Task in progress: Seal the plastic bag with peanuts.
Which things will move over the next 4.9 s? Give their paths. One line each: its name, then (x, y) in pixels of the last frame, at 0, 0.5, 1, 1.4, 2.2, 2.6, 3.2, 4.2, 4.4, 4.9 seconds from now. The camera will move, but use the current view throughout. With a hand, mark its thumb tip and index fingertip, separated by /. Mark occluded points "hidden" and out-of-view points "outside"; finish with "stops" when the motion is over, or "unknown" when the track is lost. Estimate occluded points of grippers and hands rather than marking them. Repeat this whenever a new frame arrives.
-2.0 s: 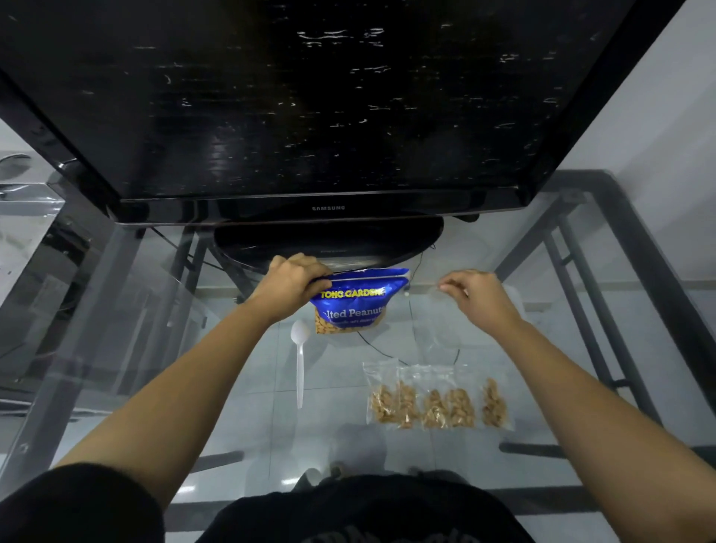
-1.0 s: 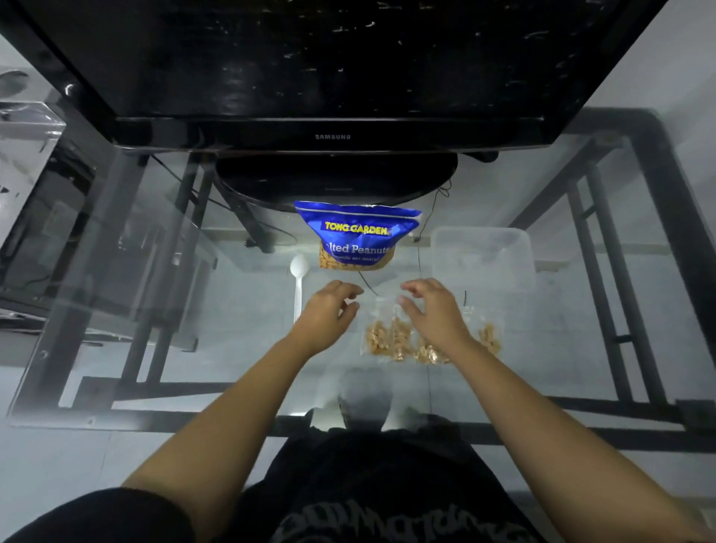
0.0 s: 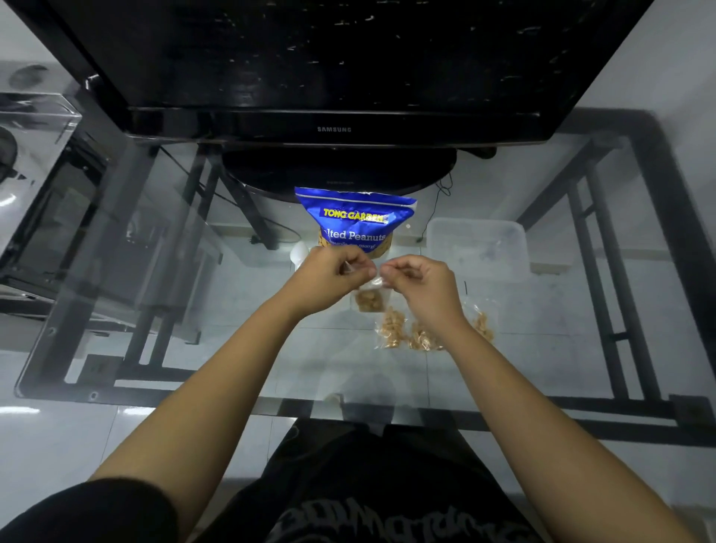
small clear bag of peanuts: (370, 293) (379, 276) (349, 314) (349, 323) stops
small clear bag of peanuts: (392, 326) (392, 326) (392, 326) (391, 322) (392, 308) (401, 292) (405, 295) (391, 324) (389, 329) (389, 329)
small clear bag of peanuts: (421, 336) (421, 336) (421, 336) (421, 336) (421, 336) (421, 336) (421, 336) (409, 322) (416, 318) (419, 305)
left hand: (373, 270)/(371, 273) (355, 261)/(346, 265) (348, 306)/(347, 306) (346, 312)/(327, 295) (391, 277)/(395, 274) (401, 268)/(399, 271) (394, 295)/(394, 285) (393, 312)/(387, 288) (408, 302)/(409, 292) (417, 275)/(419, 275)
right hand: (382, 269)/(380, 266) (384, 252)/(384, 251) (391, 279)/(392, 267) (399, 296)/(397, 295) (412, 273)/(410, 274) (408, 265)/(407, 268) (417, 265)/(410, 267) (422, 309)/(427, 295) (425, 297)/(426, 290) (429, 277)/(429, 278)

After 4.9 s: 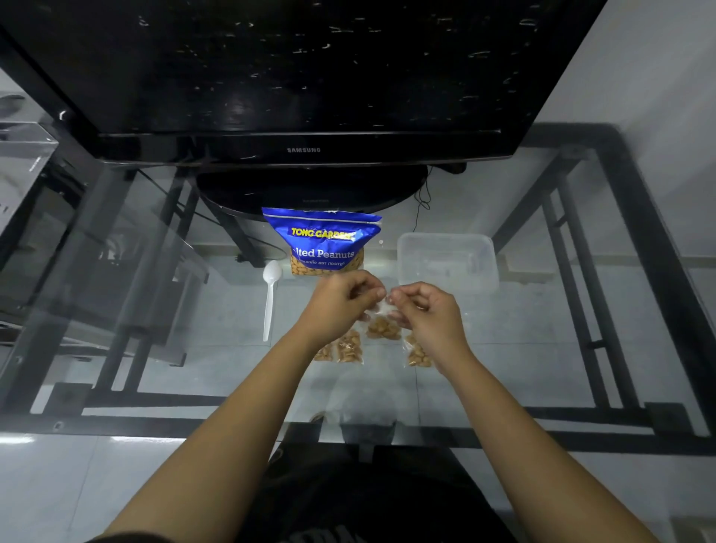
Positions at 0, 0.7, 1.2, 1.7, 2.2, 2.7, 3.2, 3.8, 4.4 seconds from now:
small clear bag of peanuts: (383, 321) (394, 316) (370, 342) (377, 345) (371, 350) stops
small clear bag of peanuts: (417, 352) (417, 352) (417, 352) (418, 341) (414, 334) (415, 327) (400, 336) (398, 349) (392, 350)
small clear bag of peanuts: (449, 348) (449, 348) (449, 348) (449, 348) (449, 348) (449, 348) (449, 348) (455, 342) (434, 342)
left hand: (381, 291)/(383, 292) (378, 301)/(374, 300) (358, 334)/(359, 335) (378, 333)/(374, 314) (408, 302)/(411, 296) (402, 300)/(391, 309) (397, 332)/(391, 334) (394, 323)/(382, 316) (425, 311)/(427, 311)
right hand: (393, 293)/(392, 294) (405, 284)/(400, 287) (424, 322)/(429, 300) (422, 320)/(421, 320) (424, 296)/(420, 297) (423, 293)/(421, 297) (451, 321)/(451, 306) (453, 339)/(451, 326) (441, 308)/(439, 310)

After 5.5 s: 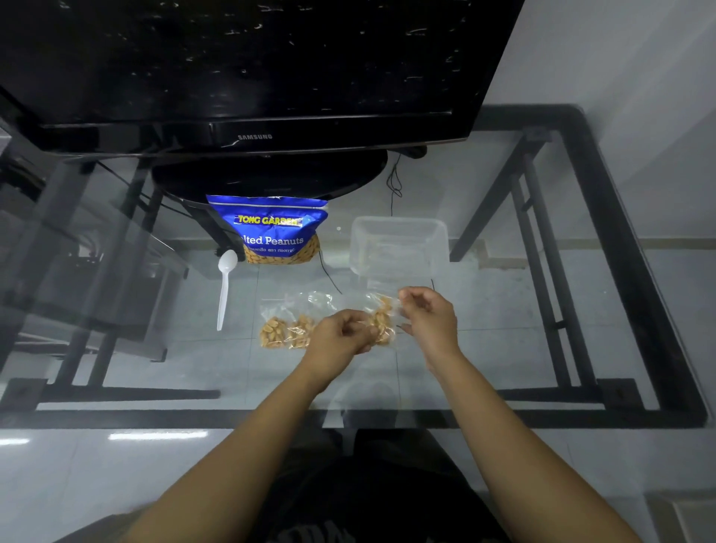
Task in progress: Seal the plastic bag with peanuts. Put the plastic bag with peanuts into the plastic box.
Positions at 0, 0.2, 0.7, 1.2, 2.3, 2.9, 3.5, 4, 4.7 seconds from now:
small clear bag of peanuts: (324, 336) (324, 336) (324, 336) (324, 336) (324, 336) (334, 335) (344, 335) (366, 337) (389, 255)
small clear bag of peanuts: (346, 334) (346, 334) (346, 334) (346, 334) (346, 334) (346, 334) (354, 336) (377, 337) (398, 254)
small clear bag of peanuts: (381, 320) (376, 324) (374, 328) (374, 328) (374, 328) (374, 328) (376, 332) (400, 328) (410, 248)
clear plastic box lid: (399, 246) (399, 246) (399, 246) (396, 242) (486, 234) (477, 240) stops
left hand: (376, 331)/(368, 321) (370, 330)/(354, 325) (350, 276)/(336, 276) (359, 252)/(343, 250) (347, 246)/(344, 239) (329, 319)/(313, 303) (339, 327)/(325, 308) (377, 325)/(371, 329) (378, 239)/(377, 242)
right hand: (403, 292)/(400, 293) (397, 296)/(396, 301) (431, 264)/(444, 249) (432, 253)/(448, 238) (488, 262)/(525, 244) (387, 333)/(400, 304) (368, 344)/(379, 313) (386, 338)/(392, 306) (414, 247)/(415, 228)

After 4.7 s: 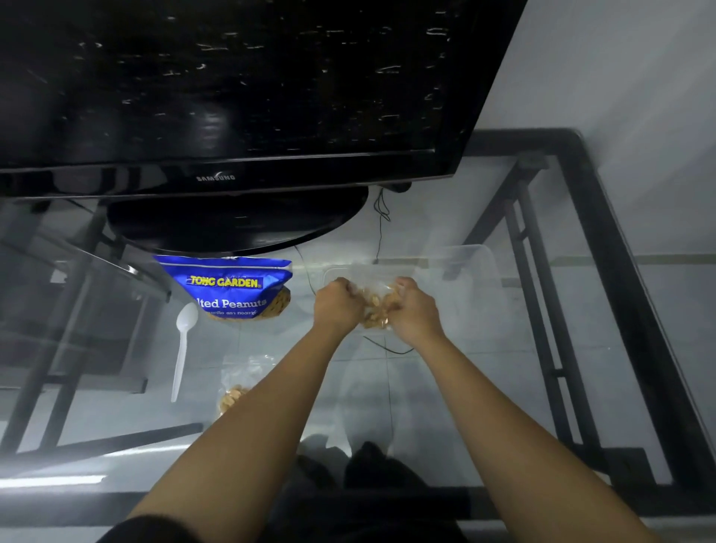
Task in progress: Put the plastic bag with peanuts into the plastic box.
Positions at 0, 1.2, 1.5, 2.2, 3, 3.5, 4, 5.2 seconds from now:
small clear bag of peanuts: (232, 392) (239, 405) (279, 406) (354, 307) (357, 310) (357, 310) hidden hidden
small clear bag of peanuts: (258, 373) (271, 392) (305, 392) (388, 305) (389, 309) (389, 309) hidden hidden
small clear bag of peanuts: (368, 308) (340, 316) (340, 316) hidden hidden hidden hidden hidden
clear plastic box lid: (467, 286) (467, 286) (467, 286) (467, 286) (467, 286) (429, 260) (377, 295) (370, 303)
left hand: (354, 293)/(354, 294) (238, 406)/(231, 385) (282, 412)/(277, 384) (337, 309)/(336, 278) (317, 313)/(316, 282) (318, 299)/(315, 279) (314, 299)/(309, 283) (314, 309)/(308, 296)
right hand: (394, 303)/(396, 278) (262, 421)/(268, 394) (309, 413)/(308, 396) (402, 316)/(400, 284) (447, 331)/(495, 307) (474, 270)/(487, 255) (419, 277)/(424, 264) (418, 294)/(427, 275)

